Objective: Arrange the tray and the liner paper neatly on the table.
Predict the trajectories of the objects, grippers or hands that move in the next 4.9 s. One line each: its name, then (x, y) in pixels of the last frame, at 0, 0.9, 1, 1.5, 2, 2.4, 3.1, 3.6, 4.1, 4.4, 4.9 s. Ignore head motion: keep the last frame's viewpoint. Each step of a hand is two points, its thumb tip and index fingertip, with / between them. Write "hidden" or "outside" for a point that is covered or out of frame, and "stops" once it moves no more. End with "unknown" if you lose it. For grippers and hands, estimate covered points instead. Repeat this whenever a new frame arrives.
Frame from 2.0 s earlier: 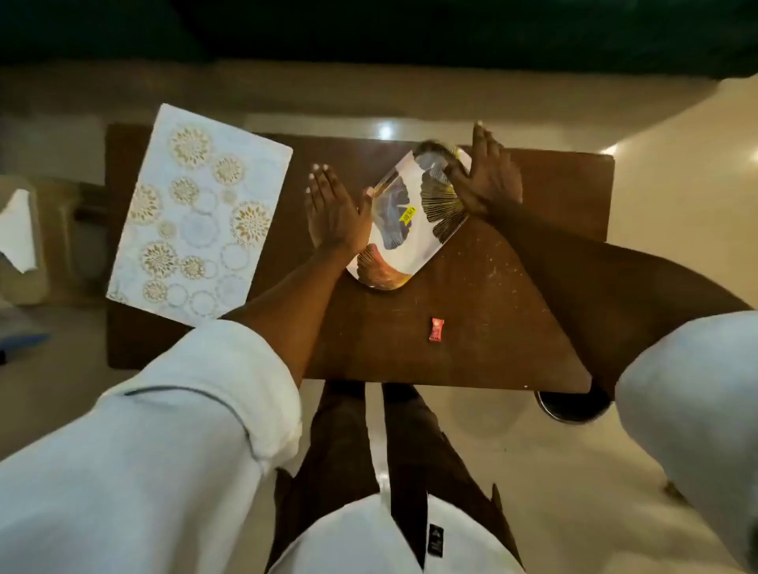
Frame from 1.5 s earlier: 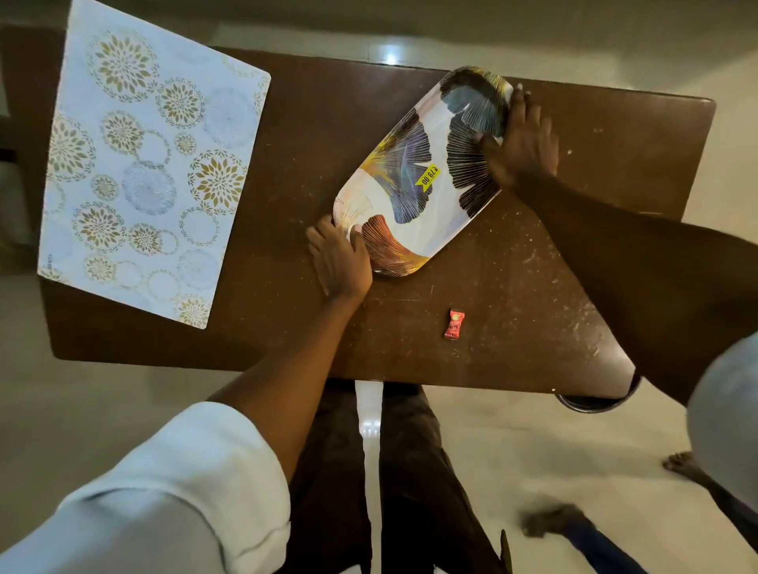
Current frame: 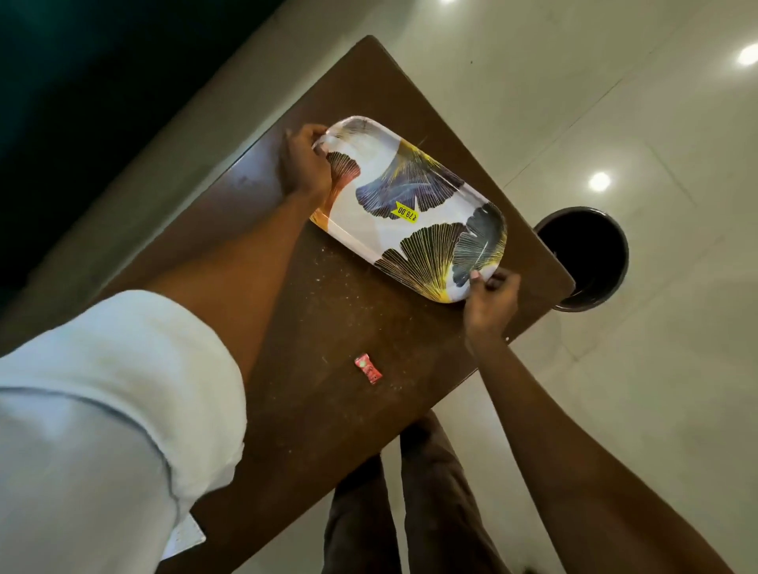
white and gold floral liner paper: (184, 536) (184, 536) (184, 536) (184, 536) (184, 536) (184, 536) (184, 536) outside (15, 529) (35, 498) (134, 419)
small red candy wrapper: (368, 368) (368, 368) (368, 368) (368, 367) (441, 329) (463, 324) stops
left hand: (315, 148)/(322, 132) (333, 157)/(315, 131) (319, 200)/(298, 178) (357, 369)/(348, 362) (440, 344)/(431, 332) (423, 346)/(416, 335) (146, 496)/(136, 499) (137, 493)/(108, 538) (154, 488)/(101, 529) (161, 491)/(93, 514) (195, 474)/(120, 447)
right hand: (475, 272)/(490, 273) (477, 272)/(482, 283) (484, 279)/(480, 291) (383, 368)/(381, 358) (455, 343)/(451, 330) (473, 325)/(474, 316) (178, 422)/(183, 396) (86, 460)/(31, 431) (71, 469)/(22, 426) (88, 452)/(56, 392) (199, 401)/(191, 336)

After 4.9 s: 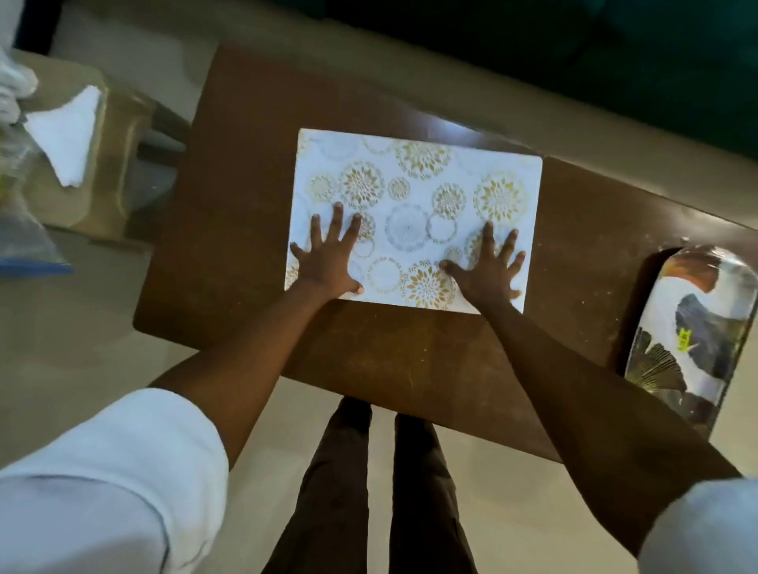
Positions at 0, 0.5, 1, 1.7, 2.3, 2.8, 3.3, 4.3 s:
white and gold floral liner paper: (412, 221) (439, 255) (438, 256) (438, 262) stops
left hand: (365, 293)/(358, 216) (382, 314)/(386, 239) (382, 314)/(386, 240) (383, 319)/(386, 245) (382, 321)/(388, 245) (469, 271)/(476, 258) (726, 266)/(704, 249) (706, 253)/(698, 241)
right hand: (441, 264)/(491, 227) (462, 303)/(516, 275) (460, 304)/(516, 276) (462, 310)/(516, 283) (466, 305)/(516, 285) (533, 321)/(537, 312) (683, 439)/(674, 445) (662, 425)/(658, 426)

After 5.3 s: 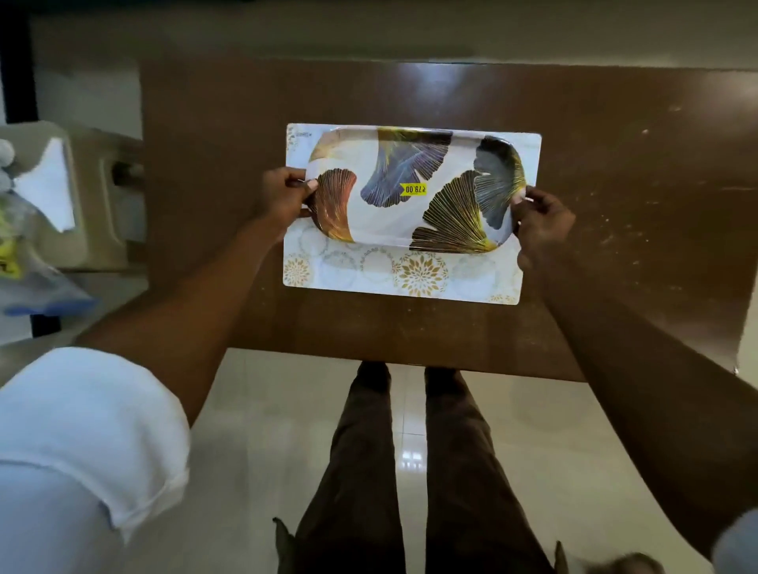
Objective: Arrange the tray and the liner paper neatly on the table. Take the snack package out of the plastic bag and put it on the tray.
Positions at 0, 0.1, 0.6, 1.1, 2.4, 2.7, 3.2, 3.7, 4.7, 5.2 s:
leaf-patterned tray: (415, 188) (405, 199) (399, 213) (397, 210) (386, 221) stops
left hand: (313, 186)/(313, 183) (307, 199)/(304, 195) (307, 209)/(301, 202) (309, 205)/(302, 198) (165, 141)/(175, 153) unknown
right hand: (517, 201)/(521, 200) (506, 210)/(510, 206) (494, 225)/(502, 220) (493, 223)/(501, 217) (614, 88)/(592, 111) unknown

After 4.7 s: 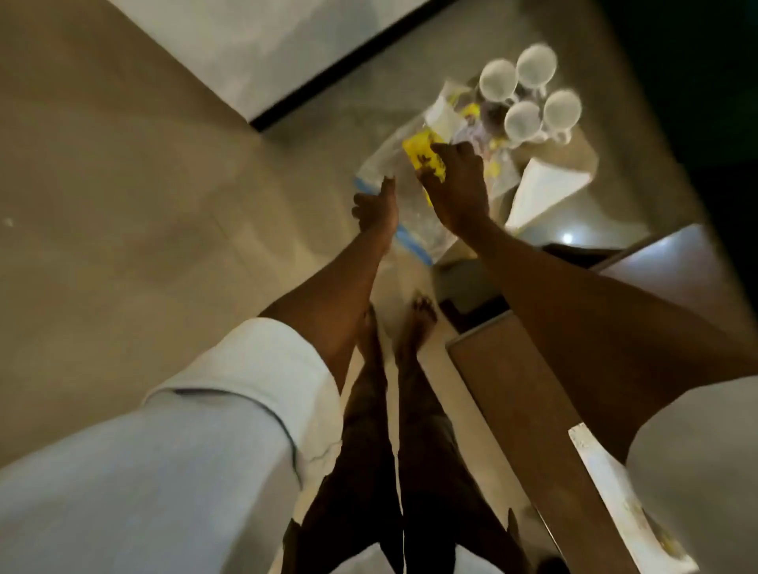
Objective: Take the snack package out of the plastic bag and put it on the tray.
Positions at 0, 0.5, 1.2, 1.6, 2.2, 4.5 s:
clear plastic bag with blue zip: (426, 178) (427, 188) (462, 134) outside outside outside
yellow snack package: (448, 148) (448, 148) (448, 186) outside outside outside
left hand: (391, 183)/(370, 207) (391, 224)/(396, 230) (549, 90)/(570, 76) unknown
right hand: (418, 182)/(430, 162) (396, 236)/(409, 215) (565, 97)/(544, 117) unknown

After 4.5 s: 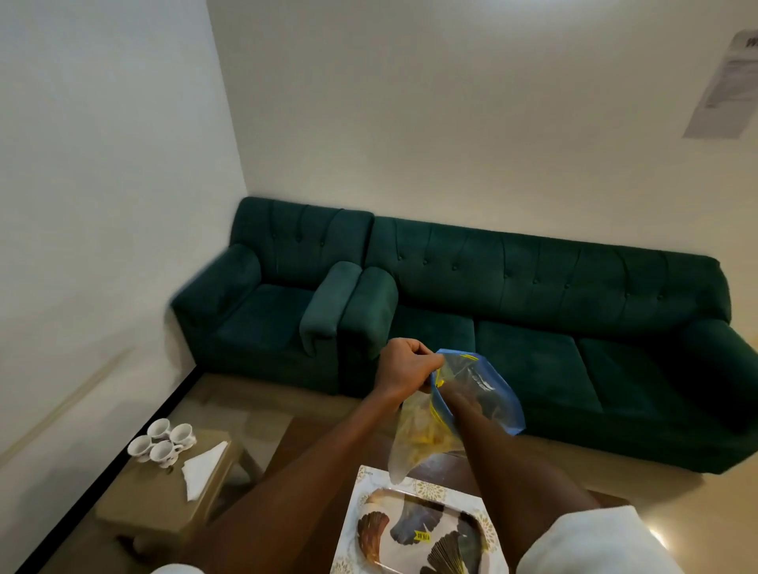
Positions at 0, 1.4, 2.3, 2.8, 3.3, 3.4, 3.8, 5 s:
clear plastic bag with blue zip: (448, 408) (332, 419) (291, 520) stops
yellow snack package: (436, 428) (448, 440) (396, 513) (407, 483) (388, 508) (385, 504) (384, 503) (384, 520)
left hand: (433, 367)/(431, 371) (304, 441)/(307, 436) (370, 571)/(352, 549) (406, 495)/(404, 504) (388, 513)/(379, 503) (384, 507)/(368, 495) (381, 505)/(364, 491) (362, 518)/(370, 501)
right hand: (422, 379)/(437, 384) (458, 427)/(462, 430) (411, 510)/(414, 519) (398, 488)/(403, 493) (403, 500)/(410, 505) (401, 501)/(408, 504) (398, 501)/(401, 506) (406, 532)/(408, 518)

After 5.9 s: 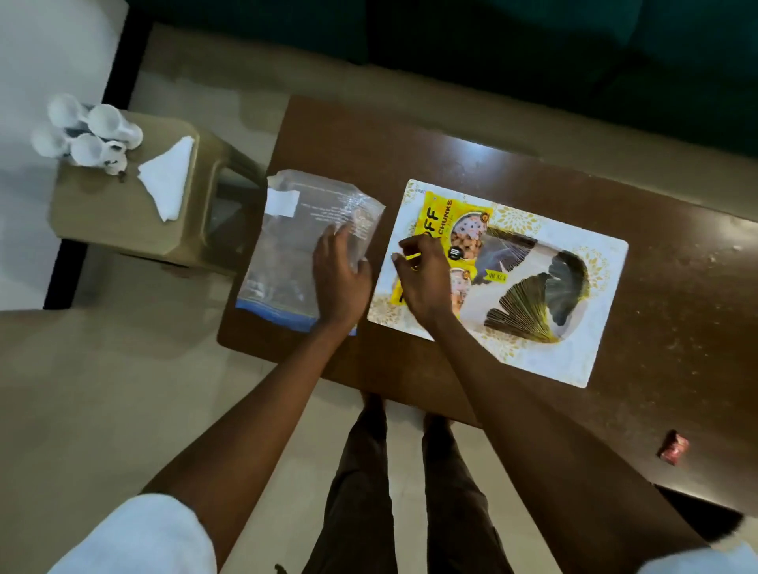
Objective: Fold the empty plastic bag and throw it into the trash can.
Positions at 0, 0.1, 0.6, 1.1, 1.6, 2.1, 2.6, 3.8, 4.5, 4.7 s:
clear plastic bag with blue zip: (306, 250) (306, 250) (315, 248) (310, 245) (353, 203) hidden hidden hidden hidden hidden
left hand: (357, 259)/(338, 228) (326, 261)/(293, 232) (279, 249)/(240, 234) (272, 233)/(264, 232) (284, 165)/(269, 181) unknown
right hand: (391, 258)/(399, 252) (356, 261)/(372, 257) (343, 252)/(373, 254) (342, 252)/(356, 258) (454, 178)/(461, 183) unknown

